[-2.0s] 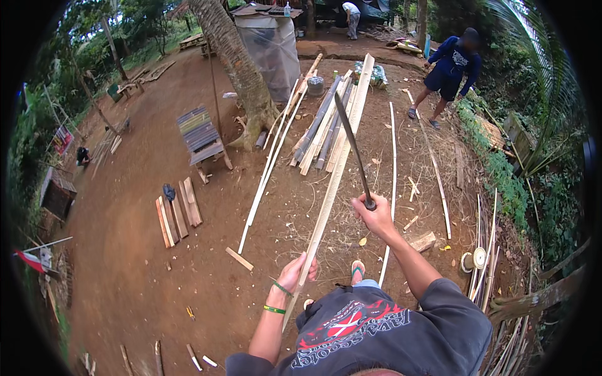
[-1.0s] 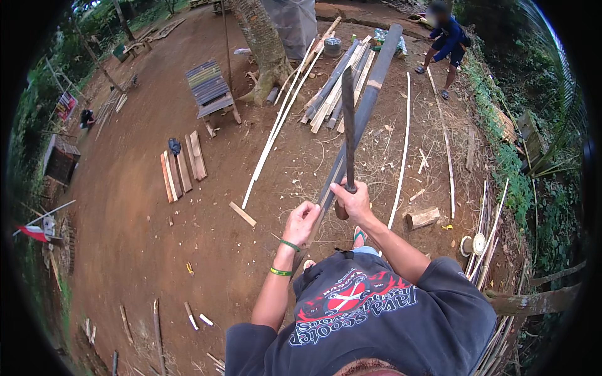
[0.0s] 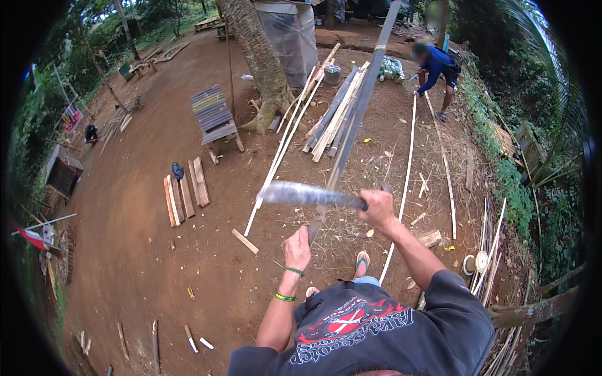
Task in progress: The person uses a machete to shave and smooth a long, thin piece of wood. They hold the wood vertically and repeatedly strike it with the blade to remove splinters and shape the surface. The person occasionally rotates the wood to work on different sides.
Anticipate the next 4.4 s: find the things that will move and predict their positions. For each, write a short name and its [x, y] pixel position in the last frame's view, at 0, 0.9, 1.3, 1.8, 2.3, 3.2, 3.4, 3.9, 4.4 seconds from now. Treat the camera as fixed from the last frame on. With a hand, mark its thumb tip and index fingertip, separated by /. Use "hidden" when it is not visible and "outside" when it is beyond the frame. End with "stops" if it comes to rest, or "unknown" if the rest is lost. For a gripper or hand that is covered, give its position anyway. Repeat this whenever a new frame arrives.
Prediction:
machete: [320, 196] [326, 166] [334, 152] [331, 160] [306, 154] [321, 175] [316, 173] [326, 168] [313, 176]
long bamboo slat: [337, 172] [322, 166] [321, 170] [296, 187] [304, 182] [321, 180] [322, 173] [332, 164] [329, 171]
left hand: [304, 228]/[305, 237] [304, 231]/[307, 245] [298, 241]/[300, 253] [284, 236]/[289, 250] [290, 250]/[294, 264] [295, 261]/[297, 269] [296, 266]/[298, 272] [303, 273]/[302, 278] [299, 216]/[313, 223]
right hand: [359, 204]/[363, 204] [365, 180]/[369, 182] [367, 166]/[372, 169] [369, 168]/[371, 166] [352, 170]/[356, 171] [323, 215]/[322, 211] [322, 210]/[324, 207] [322, 211]/[325, 214] [320, 213]/[324, 217]

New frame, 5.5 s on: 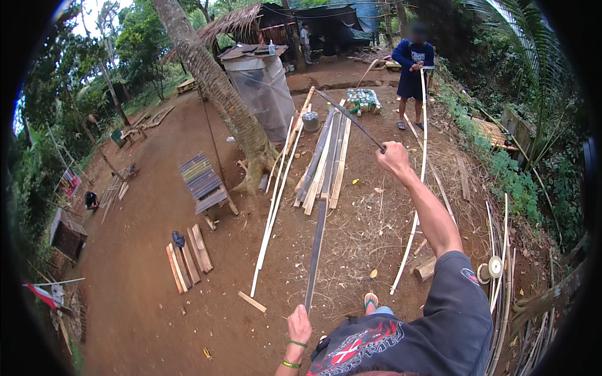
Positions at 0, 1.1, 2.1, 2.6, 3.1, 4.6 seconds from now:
machete: [352, 119] [369, 98] [317, 192] [356, 122] [358, 211] [272, 254]
long bamboo slat: [320, 226] [319, 227] [301, 237] [315, 238] [296, 238] [286, 261]
left hand: [298, 305]/[303, 315] [301, 308]/[305, 317] [299, 304]/[302, 315] [304, 310]/[303, 321] [297, 311]/[295, 312] [285, 312]/[292, 317]
right hand: [377, 156]/[378, 158] [383, 133]/[387, 136] [358, 208]/[358, 208] [378, 155]/[381, 158] [366, 246]/[372, 252] [286, 295]/[297, 298]

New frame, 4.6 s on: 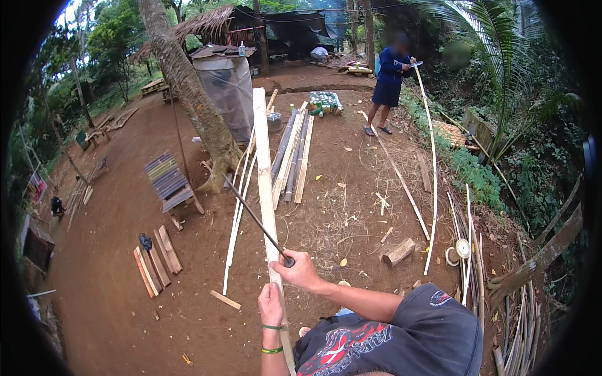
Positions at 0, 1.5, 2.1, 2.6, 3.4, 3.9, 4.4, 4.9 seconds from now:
machete: [258, 223] [272, 256] [313, 105] [321, 106] [257, 258] [268, 230] [269, 206] [278, 158]
long bamboo slat: [270, 230] [274, 242] [286, 227] [277, 218] [268, 232] [265, 226] [257, 227] [257, 236]
left hand: [272, 285]/[279, 291] [276, 302]/[285, 315] [286, 309]/[294, 321] [286, 310]/[294, 323] [277, 294]/[284, 301] [278, 294]/[285, 304] [273, 292]/[281, 301] [273, 299]/[280, 305]
right hand: [274, 263]/[284, 266] [311, 234]/[314, 234] [339, 135]/[339, 136] [337, 136]/[340, 137] [290, 253]/[295, 250] [304, 210]/[306, 211] [300, 185]/[302, 187] [309, 176]/[309, 178]

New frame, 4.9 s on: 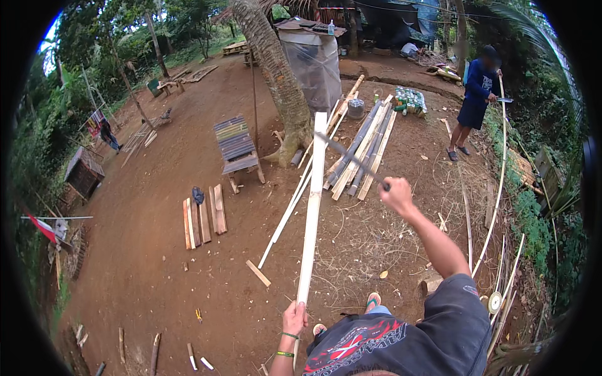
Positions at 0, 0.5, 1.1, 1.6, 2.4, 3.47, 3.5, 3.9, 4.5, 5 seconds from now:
machete: [355, 161] [341, 189] [306, 250] [336, 178] [282, 229] [325, 192] [318, 208] [338, 166] [317, 217] [377, 102]
long bamboo slat: [309, 235] [309, 241] [304, 238] [298, 248] [308, 233] [317, 245] [318, 246] [323, 249] [314, 254] [322, 254]
left hand: [302, 302]/[306, 310] [301, 297]/[301, 304] [305, 296]/[307, 302] [298, 311]/[302, 316] [305, 270]/[315, 274] [318, 286]/[323, 292] [318, 285]/[323, 292] [324, 288]/[326, 295] [316, 289]/[321, 296] [318, 301]/[322, 310]
right hand: [381, 190]/[381, 191] [368, 200]/[372, 199] [345, 231]/[348, 231] [359, 218]/[362, 223] [318, 250]/[323, 248] [365, 198]/[369, 201] [359, 208]/[364, 210] [371, 169]/[374, 168] [359, 223]/[362, 222] [400, 136]/[404, 139]

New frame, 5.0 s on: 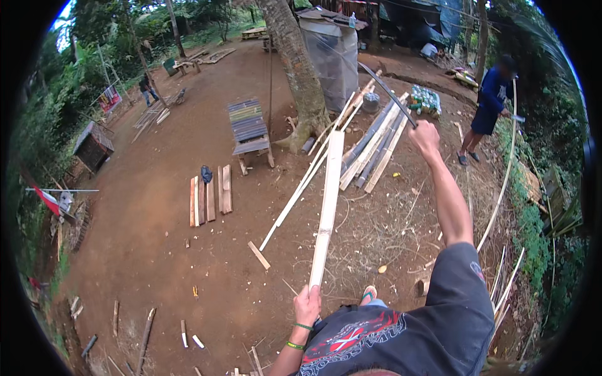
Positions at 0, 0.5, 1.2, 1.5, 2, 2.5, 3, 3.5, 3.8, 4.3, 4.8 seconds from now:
machete: [390, 95] [305, 241] [353, 124] [310, 215] [300, 250] [377, 105] [346, 219] [348, 223] [321, 246] [351, 195] [383, 185]
long bamboo slat: [324, 237] [312, 235] [310, 238] [309, 242] [308, 240] [310, 239] [276, 236] [312, 228] [336, 219] [354, 220] [358, 220]
left hand: [315, 284]/[318, 294] [305, 274]/[309, 287] [301, 277]/[308, 294] [301, 280]/[309, 297] [300, 274]/[308, 293] [312, 283]/[315, 290] [285, 276]/[280, 269] [312, 254]/[321, 255] [337, 248]/[336, 251] [359, 258]/[356, 259] [354, 251]/[358, 258]
right hand: [410, 130]/[414, 133] [347, 233]/[350, 230] [384, 158]/[385, 159] [352, 205]/[354, 205] [345, 243]/[346, 241] [395, 141]/[396, 142] [361, 243]/[366, 246] [365, 249]/[372, 254] [365, 243]/[369, 240] [390, 191]/[391, 192] [400, 204]/[401, 208]

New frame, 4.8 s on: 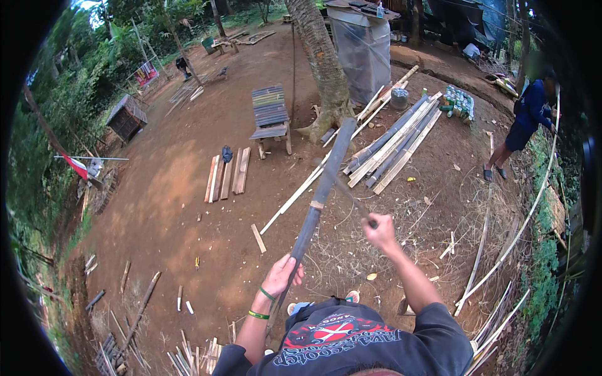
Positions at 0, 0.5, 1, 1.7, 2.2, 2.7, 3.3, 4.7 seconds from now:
machete: [350, 196] [369, 139] [364, 148] [377, 210] [323, 249] [333, 223] [292, 216] [291, 247]
long bamboo slat: [309, 228] [326, 237] [312, 248] [274, 262] [256, 230] [301, 266] [269, 273] [299, 228]
left hand: [294, 259]/[300, 267] [303, 268]/[305, 280] [287, 277]/[289, 294] [263, 278]/[269, 290] [255, 245]/[252, 256] [300, 267]/[302, 279] [258, 343]/[248, 342] [277, 301]/[276, 303]
right hand: [366, 221]/[367, 225] [377, 188]/[377, 194] [375, 200]/[373, 205] [363, 248]/[366, 256] [316, 280]/[319, 286] [327, 229]/[324, 234] [289, 217]/[283, 224] [334, 244]/[338, 246]

